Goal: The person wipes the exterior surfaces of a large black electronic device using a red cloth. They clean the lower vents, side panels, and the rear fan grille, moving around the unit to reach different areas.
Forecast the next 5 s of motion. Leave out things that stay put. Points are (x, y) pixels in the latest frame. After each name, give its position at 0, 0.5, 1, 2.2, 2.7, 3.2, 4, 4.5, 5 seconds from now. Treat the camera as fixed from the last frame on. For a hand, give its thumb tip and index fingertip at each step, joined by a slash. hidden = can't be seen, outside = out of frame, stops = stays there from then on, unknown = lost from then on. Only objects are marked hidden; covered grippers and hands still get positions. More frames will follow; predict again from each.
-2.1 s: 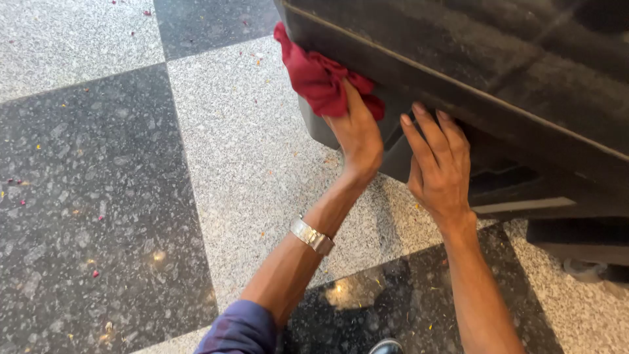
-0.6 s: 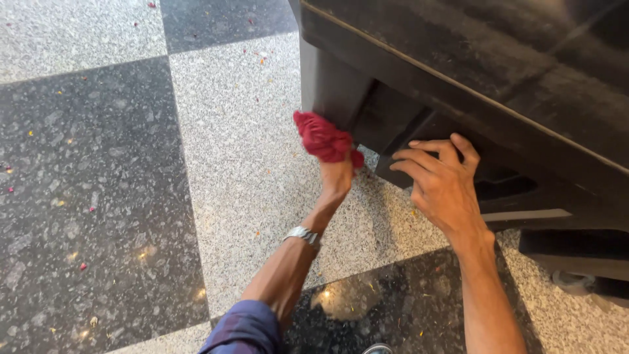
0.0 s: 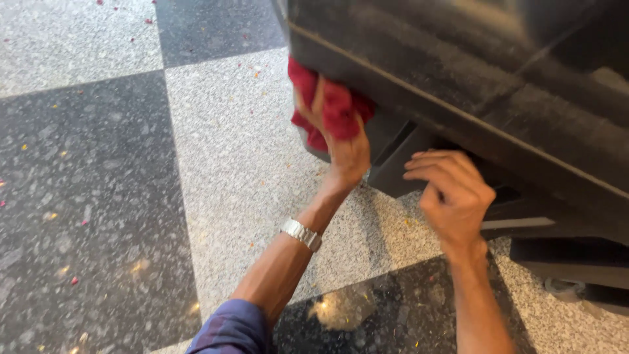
red cloth: (330, 106) (333, 116) (332, 121) (317, 150) (326, 107) (319, 139) (314, 135) (296, 112) (308, 116)
left hand: (353, 112)/(323, 84) (369, 116)/(316, 89) (366, 135)/(321, 106) (350, 158)/(335, 153) (381, 112)/(343, 77) (356, 143)/(306, 115) (356, 143)/(310, 108) (317, 108)/(317, 102) (331, 103)/(337, 101)
right hand: (435, 175)/(410, 169) (414, 173)/(400, 172) (407, 172)/(394, 174) (407, 168)/(392, 171) (411, 169)/(395, 172) (409, 165)/(390, 166) (393, 173)/(379, 179) (403, 168)/(380, 164) (388, 177)/(369, 164)

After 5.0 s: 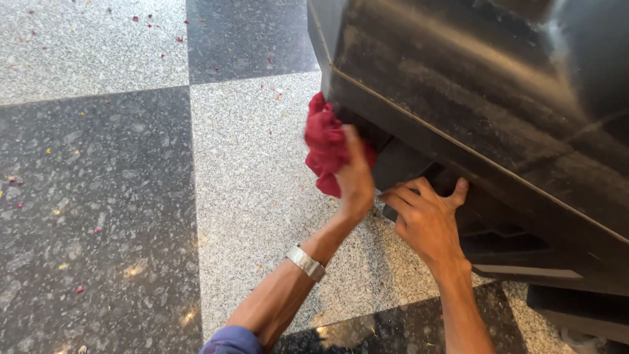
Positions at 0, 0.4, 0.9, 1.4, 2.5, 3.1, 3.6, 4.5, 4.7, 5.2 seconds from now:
red cloth: (327, 144) (351, 140) (324, 156) (421, 245) (369, 183) (381, 174) (388, 157) (430, 183) (395, 210) (414, 169)
left hand: (352, 134)/(356, 131) (397, 147)/(345, 98) (371, 174)/(327, 122) (434, 294)/(462, 213) (326, 153)/(327, 84) (329, 165)/(316, 104) (343, 173)/(322, 115) (352, 187)/(337, 156) (362, 194)/(356, 200) (378, 198)/(387, 182)
right hand: (402, 213)/(384, 197) (420, 211)/(401, 209) (414, 220)/(398, 223) (456, 226)/(407, 195) (354, 199)/(338, 184) (367, 198)/(372, 182) (392, 172)/(386, 142) (430, 214)/(407, 182) (402, 241)/(383, 218) (392, 209)/(401, 171)

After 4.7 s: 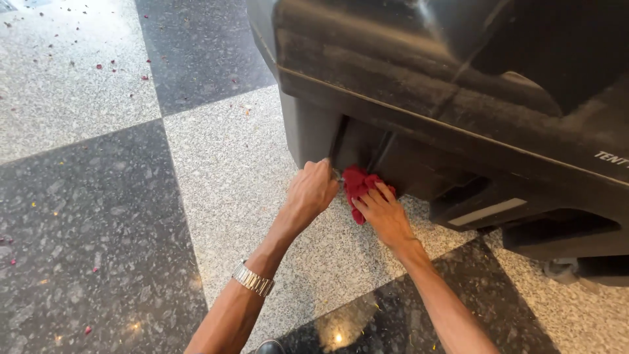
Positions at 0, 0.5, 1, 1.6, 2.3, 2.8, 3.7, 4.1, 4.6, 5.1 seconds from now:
red cloth: (362, 187) (364, 146) (368, 170) (391, 151) (391, 150) (383, 150) (417, 159) (406, 169) (383, 165) (378, 143)
left hand: (328, 177)/(325, 184) (342, 177)/(349, 163) (372, 183)/(352, 142) (415, 146)/(365, 125) (409, 145)/(366, 120) (395, 148)/(367, 126) (439, 180)/(412, 149) (389, 185)/(400, 151) (395, 172)/(383, 150) (375, 141)/(358, 114)
right hand: (373, 212)/(353, 196) (355, 184)/(354, 149) (371, 184)/(369, 160) (467, 174)/(439, 159) (453, 177)/(430, 162) (453, 173)/(427, 157) (470, 197)/(446, 184) (464, 203)/(439, 189) (459, 193)/(431, 180) (461, 196)/(431, 186)

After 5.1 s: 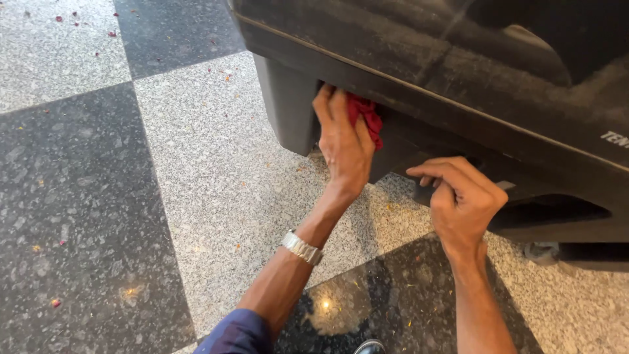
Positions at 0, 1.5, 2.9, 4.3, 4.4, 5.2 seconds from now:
red cloth: (364, 116) (365, 171) (430, 167) (492, 208) (525, 212) outside
left hand: (361, 113)/(342, 82) (362, 174)/(363, 154) (391, 160)/(416, 144) (498, 181)/(532, 175) (522, 186)/(554, 185) (577, 202)/(612, 192)
right hand: (448, 176)/(417, 164) (405, 171)/(389, 162) (413, 177)/(413, 166) (476, 231)/(480, 205) (502, 234)/(519, 205) (606, 253)/outside

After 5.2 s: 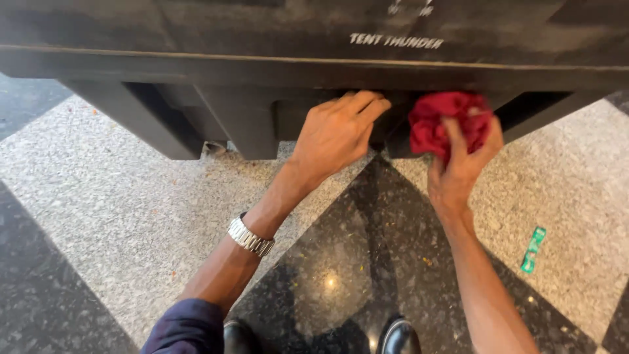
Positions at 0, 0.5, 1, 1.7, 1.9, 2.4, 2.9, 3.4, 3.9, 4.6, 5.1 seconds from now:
red cloth: (446, 122) (394, 130) (400, 139) (384, 139) (394, 121) (420, 118) (379, 140) (427, 113) (314, 110) (477, 115) (459, 105)
left hand: (369, 121)/(385, 102) (377, 126)/(393, 100) (383, 134)/(397, 112) (385, 135)/(392, 122) (375, 134)/(389, 120) (379, 141)/(404, 113) (376, 142)/(395, 119) (376, 131)/(389, 114) (390, 131)/(413, 119) (438, 129)/(451, 96) (453, 138)/(452, 99)
right hand: (437, 150)/(443, 118) (377, 150)/(378, 142) (410, 125)/(403, 118) (383, 132)/(378, 126) (398, 126)/(392, 117) (418, 118)/(431, 101) (379, 141)/(377, 133) (437, 112)/(432, 98) (344, 139)/(345, 121) (450, 139)/(498, 106) (400, 123)/(428, 98)

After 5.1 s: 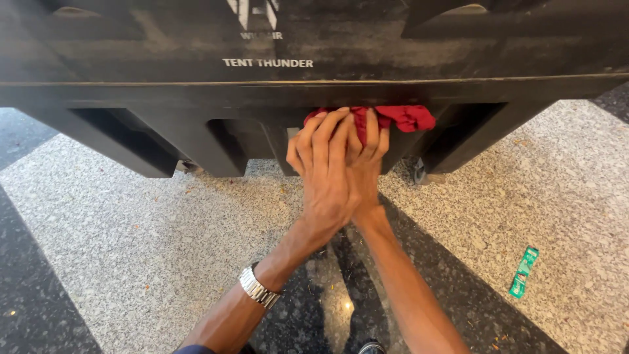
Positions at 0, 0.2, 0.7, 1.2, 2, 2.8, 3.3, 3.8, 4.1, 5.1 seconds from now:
red cloth: (378, 119) (433, 118) (391, 177) (447, 127) (451, 117) (423, 140) (459, 117) (478, 110) (510, 107) (481, 137)
left hand: (358, 153)/(345, 114) (360, 163)/(377, 116) (362, 166)/(398, 122) (363, 163)/(401, 123) (373, 159)/(400, 115) (367, 161)/(402, 116) (376, 161)/(407, 117) (386, 160)/(416, 127) (384, 156)/(435, 117) (386, 152)/(431, 114)
right hand: (326, 139)/(342, 114) (391, 133)/(434, 105) (384, 175)/(408, 158) (459, 123)/(453, 118) (479, 97)/(474, 88) (431, 135)/(428, 122) (451, 119)/(471, 103) (473, 120)/(535, 103) (487, 110)/(539, 99) (517, 121)/(534, 106)

